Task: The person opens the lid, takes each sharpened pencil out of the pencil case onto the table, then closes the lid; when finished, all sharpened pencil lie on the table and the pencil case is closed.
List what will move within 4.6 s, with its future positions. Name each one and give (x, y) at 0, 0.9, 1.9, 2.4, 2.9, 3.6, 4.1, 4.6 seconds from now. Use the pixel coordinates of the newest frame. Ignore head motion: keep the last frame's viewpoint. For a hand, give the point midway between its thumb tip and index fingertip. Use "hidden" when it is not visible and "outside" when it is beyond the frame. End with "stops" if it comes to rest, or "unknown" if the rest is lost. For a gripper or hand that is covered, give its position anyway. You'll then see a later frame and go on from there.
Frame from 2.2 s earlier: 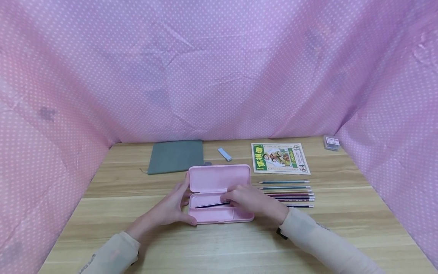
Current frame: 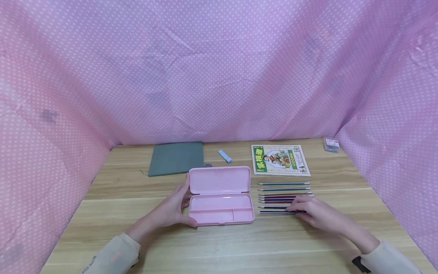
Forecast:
pink pencil case: (221, 196) (221, 196) (221, 196) (221, 196) (221, 196) (221, 198) (221, 205) (222, 208)
left hand: (191, 199) (191, 199) (191, 199) (191, 199) (191, 199) (190, 198) (194, 205) (197, 212)
right hand: (290, 215) (293, 214) (282, 200) (259, 192) (251, 193) (251, 193) (249, 199) (246, 212)

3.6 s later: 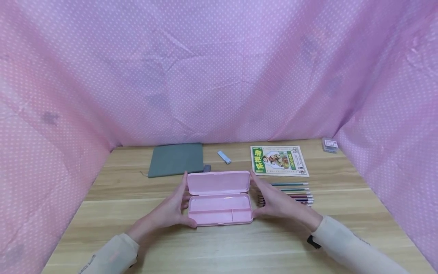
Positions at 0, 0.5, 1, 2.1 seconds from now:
pink pencil case: (220, 199) (219, 205) stops
left hand: (189, 198) (193, 205) (196, 212) (197, 215)
right hand: (250, 194) (247, 200) (244, 212) (241, 214)

